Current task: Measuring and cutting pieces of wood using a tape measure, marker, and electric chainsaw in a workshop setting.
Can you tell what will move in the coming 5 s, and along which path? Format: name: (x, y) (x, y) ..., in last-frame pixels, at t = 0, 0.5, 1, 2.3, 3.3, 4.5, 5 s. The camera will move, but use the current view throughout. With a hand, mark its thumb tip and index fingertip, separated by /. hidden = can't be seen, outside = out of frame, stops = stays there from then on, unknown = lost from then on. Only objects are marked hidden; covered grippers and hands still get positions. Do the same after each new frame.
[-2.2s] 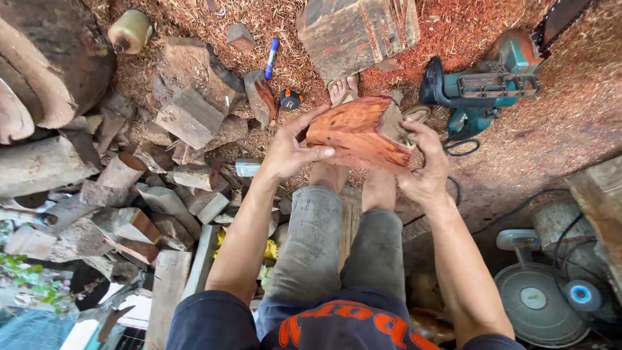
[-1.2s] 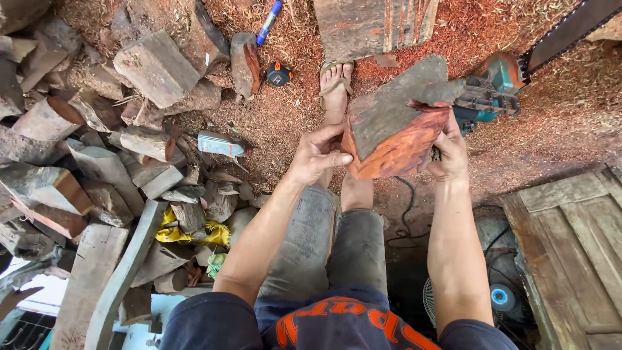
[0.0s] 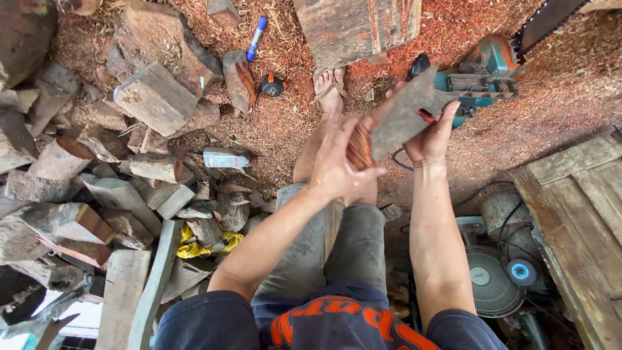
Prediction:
reddish wood block: (400, 115) (398, 61) (410, 39) (437, 30) stops
teal electric chainsaw: (483, 80) (483, 80) (483, 80) (501, 84) (438, 144) (426, 116) (426, 114)
left hand: (382, 173)/(355, 113) (374, 72)/(359, 21) (384, 40)/(360, 6) (500, 98)/(470, 80) (443, 151)/(410, 144) (431, 126)/(402, 123) (436, 123)/(408, 112)
right hand: (461, 106)/(424, 81) (448, 75)/(433, 63) (451, 48)/(451, 42) (384, 211)/(384, 208) (413, 185)/(426, 170) (404, 162)/(411, 150) (404, 160)/(408, 145)

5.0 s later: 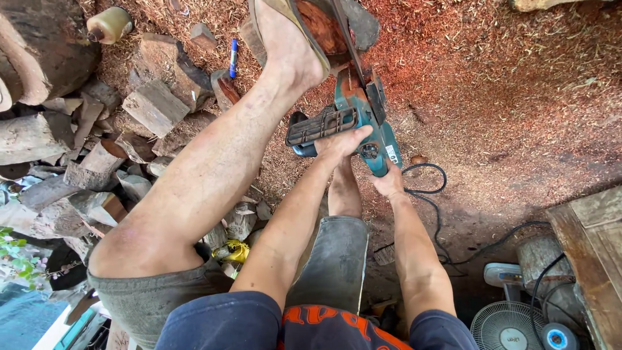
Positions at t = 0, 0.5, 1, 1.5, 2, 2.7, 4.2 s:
reddish wood block: (335, 27) (335, 27) (335, 27) (335, 27) (335, 27) (335, 27) (318, 32)
teal electric chainsaw: (363, 122) (363, 123) (362, 125) (357, 123) (358, 127) (357, 127) (445, 69)
left hand: (373, 130)/(355, 122) (372, 128)/(355, 122) (371, 127)/(354, 119) (365, 120)/(350, 130) (364, 124)/(344, 133) (361, 127)/(341, 120) (354, 32)/(291, 18)
right hand: (369, 175)/(376, 160) (369, 173)/(374, 159) (369, 177)/(374, 166) (368, 189)/(375, 178) (366, 187)/(372, 175) (363, 179)/(369, 165) (379, 208)/(396, 197)

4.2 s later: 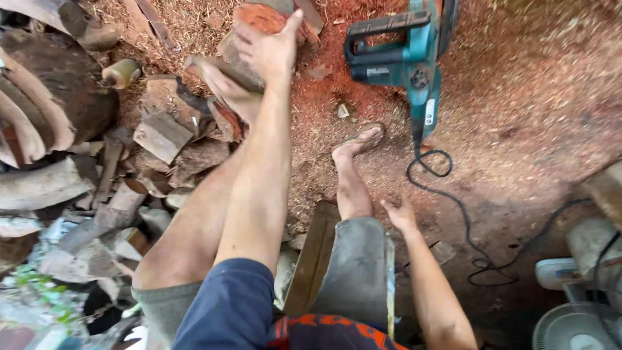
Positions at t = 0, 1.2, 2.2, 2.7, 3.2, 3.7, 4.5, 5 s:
reddish wood block: (267, 21) (229, 92) (204, 90) (236, 69) (238, 61) (248, 62) stops
black and orange tape measure: hidden (244, 121) (244, 121) (244, 121) (244, 121) (244, 121) (244, 122) (269, 127)
left hand: (302, 16)/(243, 16) (218, 126)/(196, 67) (220, 115)/(174, 71) (225, 89)/(188, 48) (236, 89)/(212, 72) (237, 91)/(229, 79) (256, 127)/(238, 115) (276, 140)/(260, 116)
right hand: (382, 202)/(399, 188) (249, 122)/(259, 85) (262, 77)/(259, 46) (279, 85)/(251, 28) (267, 75)/(252, 36) (272, 40)/(271, 24) (297, 17)/(299, 27) (272, 126)/(274, 118)

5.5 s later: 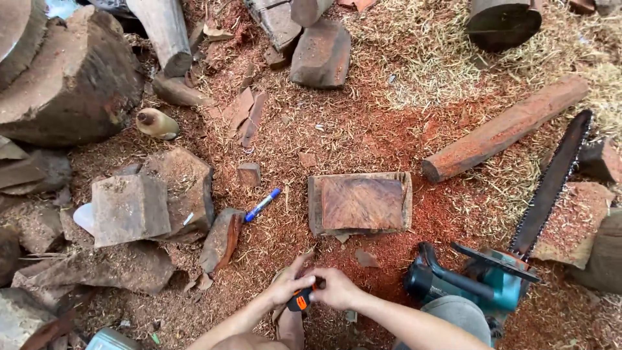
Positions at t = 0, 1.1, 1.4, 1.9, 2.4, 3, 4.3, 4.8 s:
reddish wood block: (363, 203) (363, 203) (363, 203) (363, 203) (368, 226) (362, 217) (341, 210) (373, 209)
black and orange tape measure: (300, 298) (271, 278) (249, 250) (240, 233) (252, 288) (231, 295) (302, 262) (290, 259)
left hand: (316, 283)/(315, 255) (284, 287)/(291, 268) (276, 238)/(272, 235) (273, 212)/(262, 219) (273, 260)/(266, 273) (260, 268)/(247, 279) (307, 238)/(311, 250) (289, 232)/(299, 241)
right hand: (312, 303)/(306, 279) (357, 274)/(354, 252) (426, 215)/(431, 204) (407, 213)/(410, 217) (380, 248)/(396, 220) (368, 248)/(383, 225) (353, 244)/(360, 218) (385, 239)/(404, 219)

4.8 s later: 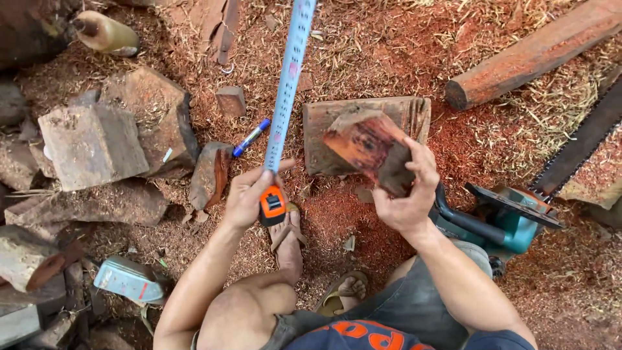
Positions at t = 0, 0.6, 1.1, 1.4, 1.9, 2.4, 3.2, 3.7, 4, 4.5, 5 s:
reddish wood block: (371, 148) (340, 140) (336, 136) (337, 136) (341, 135) stops
black and orange tape measure: (272, 205) (246, 238) (221, 245) (219, 243) (221, 242) (217, 219) (226, 247) (222, 247) (221, 245) (221, 244) (230, 225)
left hand: (271, 174)/(283, 183) (260, 208)/(265, 219) (246, 218)/(243, 231) (248, 215)/(242, 228) (247, 213)/(244, 224) (220, 189)/(231, 197) (252, 219)/(249, 227) (248, 218)/(246, 224) (247, 216)/(244, 225) (246, 216)/(241, 227) (246, 194)/(236, 176)
right hand: (383, 183)/(409, 163) (335, 184)/(321, 176) (366, 171)/(384, 135) (365, 169)/(381, 137) (363, 177)/(382, 136) (348, 190)/(382, 134) (343, 185)/(376, 145) (346, 183)/(384, 141) (345, 185)/(383, 140) (345, 185)/(382, 140) (341, 187)/(382, 133)

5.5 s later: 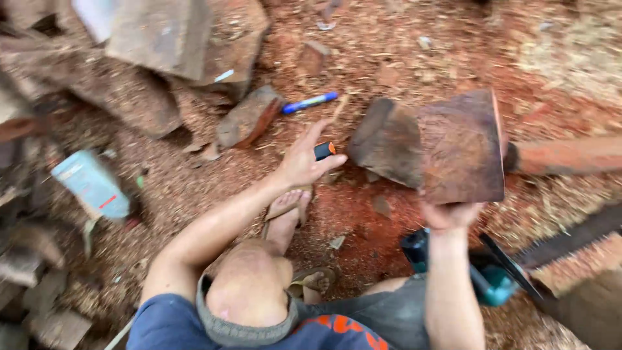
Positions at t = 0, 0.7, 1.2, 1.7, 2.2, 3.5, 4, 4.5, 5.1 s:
reddish wood block: (461, 148) (357, 175) (381, 198) (382, 200) (430, 159) (409, 163) (417, 167) stops
black and orange tape measure: (325, 152) (327, 188) (327, 188) (327, 188) (327, 193) (307, 158) (338, 219) (339, 218) (306, 202)
left hand: (341, 162)/(331, 123) (331, 177)/(330, 138) (353, 195)/(361, 162) (351, 199)/(362, 164) (322, 212)/(333, 185) (312, 175)/(313, 146) (339, 237)/(360, 204) (339, 234)/(356, 198) (299, 220)/(327, 194)
right hand: (479, 178)/(451, 153) (420, 190)/(384, 172) (403, 204)/(373, 186) (404, 205)/(380, 182) (425, 195)/(438, 164) (407, 184)/(437, 164) (349, 220)/(344, 207) (353, 215)/(331, 214) (364, 227)/(366, 223)

